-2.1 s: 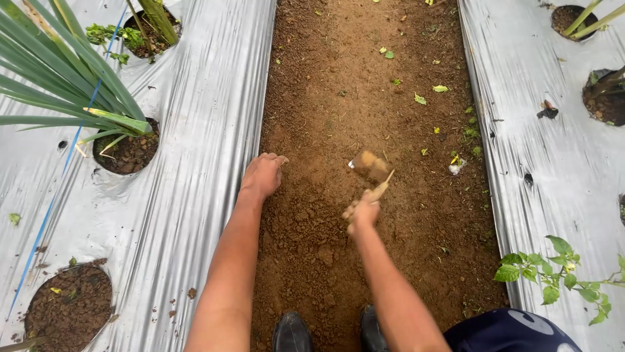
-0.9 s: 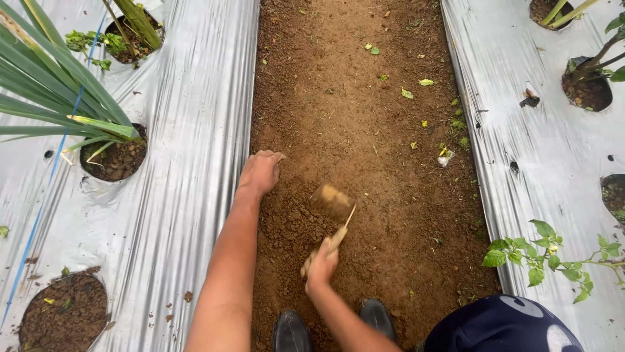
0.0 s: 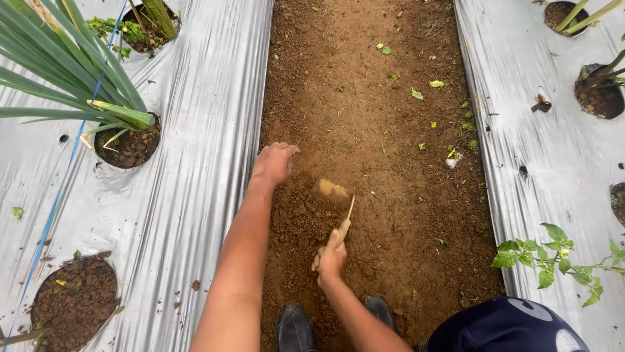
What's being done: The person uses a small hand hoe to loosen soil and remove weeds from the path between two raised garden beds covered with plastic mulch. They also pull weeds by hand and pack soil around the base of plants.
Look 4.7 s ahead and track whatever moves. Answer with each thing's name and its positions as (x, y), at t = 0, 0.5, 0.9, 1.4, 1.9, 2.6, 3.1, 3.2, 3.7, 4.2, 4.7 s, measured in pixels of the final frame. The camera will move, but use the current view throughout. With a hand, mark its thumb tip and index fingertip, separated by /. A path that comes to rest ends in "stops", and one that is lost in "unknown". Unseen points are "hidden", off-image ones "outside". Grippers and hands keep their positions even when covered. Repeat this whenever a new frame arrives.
small hand hoe with wooden handle: (340, 219) (344, 200) (352, 200) (421, 192) (387, 216) (342, 222) (376, 193) (348, 218) (400, 199) (344, 221) (379, 239)
left hand: (291, 161)/(294, 153) (331, 175)/(315, 161) (330, 193)/(323, 187) (308, 207)/(307, 202) (316, 196)/(312, 190) (299, 190)/(295, 190) (290, 193)/(285, 192) (294, 192)/(290, 191) (290, 192)/(287, 190) (303, 185)/(299, 182) (292, 189)/(289, 184)
right hand: (336, 231)/(324, 238) (339, 220)/(324, 232) (346, 214)/(331, 226) (412, 193)/(403, 200) (367, 223)/(368, 229) (335, 231)/(332, 237) (368, 198)/(363, 203) (340, 227)/(334, 230) (392, 202)/(387, 208) (336, 234)/(330, 239) (362, 238)/(363, 243)

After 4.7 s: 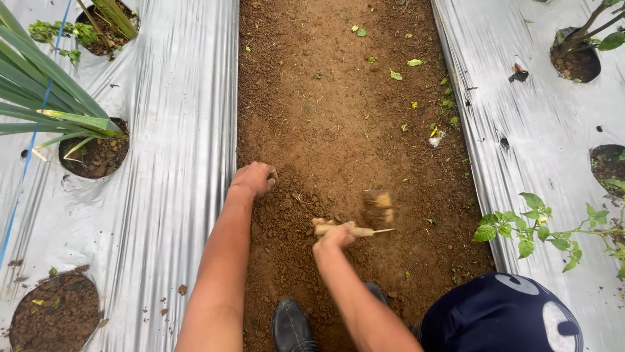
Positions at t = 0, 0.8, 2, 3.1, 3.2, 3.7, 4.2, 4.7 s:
small hand hoe with wooden handle: (367, 225) (315, 190) (302, 184) (311, 169) (312, 191) (275, 201) (313, 192) (321, 173)
left hand: (275, 183)/(272, 179) (269, 175)/(270, 159) (260, 154)/(262, 148) (260, 160)/(264, 154) (263, 160)/(265, 154) (262, 159)/(266, 151) (261, 161)/(263, 155) (263, 164)/(265, 157)
right hand: (351, 226)/(352, 230) (312, 203)/(305, 214) (306, 206)/(306, 212) (313, 176)/(307, 190) (316, 201)/(312, 214) (298, 212)/(308, 211) (335, 210)/(344, 211) (325, 183)/(325, 200)

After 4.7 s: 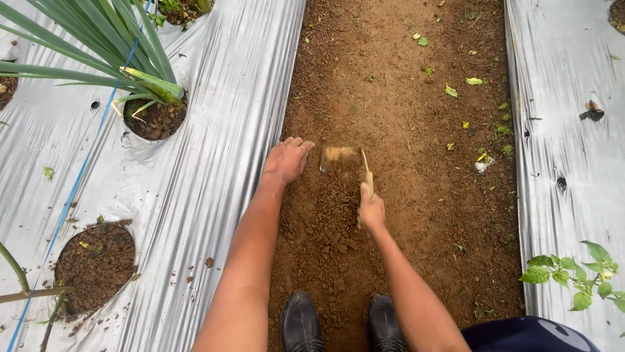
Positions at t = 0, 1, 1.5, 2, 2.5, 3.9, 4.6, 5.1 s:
small hand hoe with wooden handle: (360, 176) (360, 201) (401, 158) (384, 208) (403, 190) (406, 202) (397, 209) (429, 205)
left hand: (305, 156)/(308, 149) (309, 159)/(312, 151) (305, 164)/(307, 155) (312, 167)/(314, 159) (304, 165)/(306, 157) (314, 168)/(316, 161) stops
right hand: (363, 186)/(359, 203) (364, 214)/(351, 223) (407, 159)/(398, 167) (385, 217)/(366, 228) (402, 194)/(391, 200) (417, 205)/(390, 222) (394, 217)/(379, 223) (429, 209)/(411, 213)

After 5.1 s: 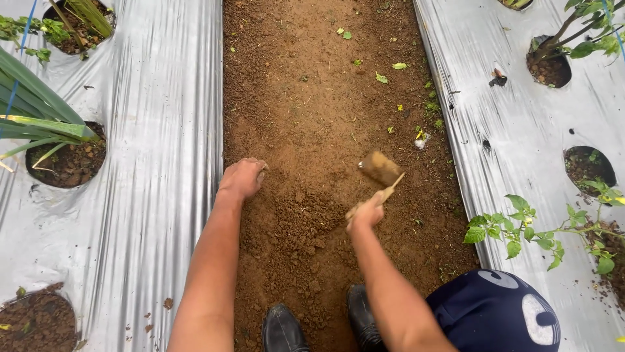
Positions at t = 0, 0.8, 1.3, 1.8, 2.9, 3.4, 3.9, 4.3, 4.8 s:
small hand hoe with wooden handle: (382, 189) (349, 201) (324, 208) (366, 192) (349, 192) stops
handful of brown soil: hidden hidden hidden hidden (301, 213) (295, 219) (240, 207) (88, 179) (71, 153)
left hand: (262, 177)/(264, 168) (270, 176)/(270, 169) (260, 185)/(258, 180) (291, 203)/(292, 185) (293, 209)/(290, 196) (284, 208)/(280, 195) (210, 192)/(206, 187) (36, 167)/(38, 164) outside/(6, 162)
right hand: (381, 193)/(367, 201) (342, 213)/(332, 224) (325, 218)/(312, 230) (364, 199)/(365, 207) (310, 202)/(302, 194) (301, 206)/(287, 201) (237, 188)/(232, 183) (91, 149)/(99, 153) (67, 122)/(58, 135)

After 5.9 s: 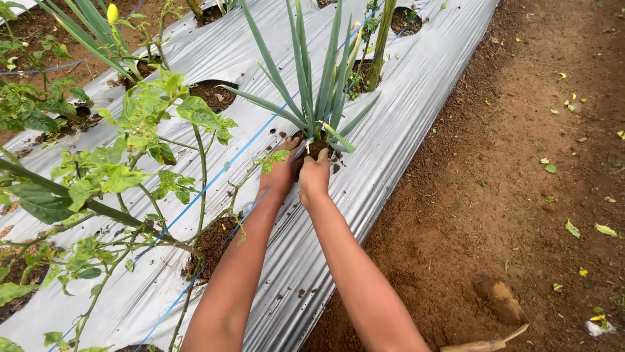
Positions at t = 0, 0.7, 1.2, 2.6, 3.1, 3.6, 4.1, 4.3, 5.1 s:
left hand: (303, 156)/(305, 141) (304, 154)/(304, 137) (307, 158)/(311, 142) (304, 142)/(305, 132) (315, 162)/(306, 152) (311, 151)/(309, 132) (296, 176)/(300, 169) (287, 165)/(290, 159) (320, 187)/(308, 171)
right hand: (309, 157)/(328, 150) (301, 171)/(313, 149) (304, 181)/(305, 158) (337, 142)/(345, 144) (341, 137)/(337, 135) (323, 165)/(317, 145) (309, 188)/(305, 164) (298, 209)/(289, 182) (399, 240)/(409, 225)

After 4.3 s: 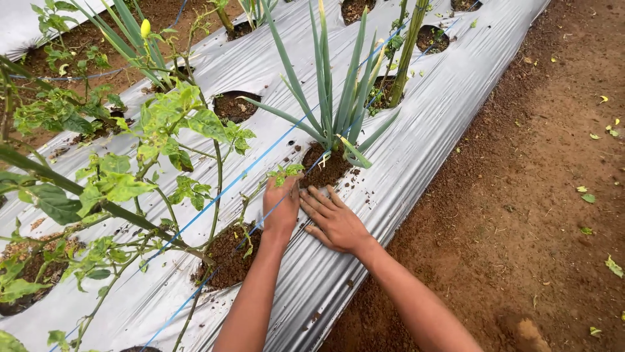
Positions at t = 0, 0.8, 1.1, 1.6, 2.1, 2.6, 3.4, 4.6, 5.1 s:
handful of brown soil: hidden hidden hidden (386, 350) (402, 335) (384, 295) (351, 222) (321, 171) (320, 172)
left hand: (295, 183)/(299, 177) (327, 207)/(316, 190) (345, 209)/(328, 191) (388, 350)/(392, 327) (411, 339)/(408, 308) (404, 324)/(409, 304) (335, 199)/(333, 196) (314, 166)/(312, 148) (305, 165)/(308, 157)
right hand: (303, 228)/(296, 200) (408, 266)/(419, 251) (377, 298)/(380, 277) (383, 338)/(376, 314) (404, 336)/(404, 311) (409, 332)/(412, 312) (374, 212)/(359, 206) (327, 172)/(330, 162) (330, 165)/(335, 156)

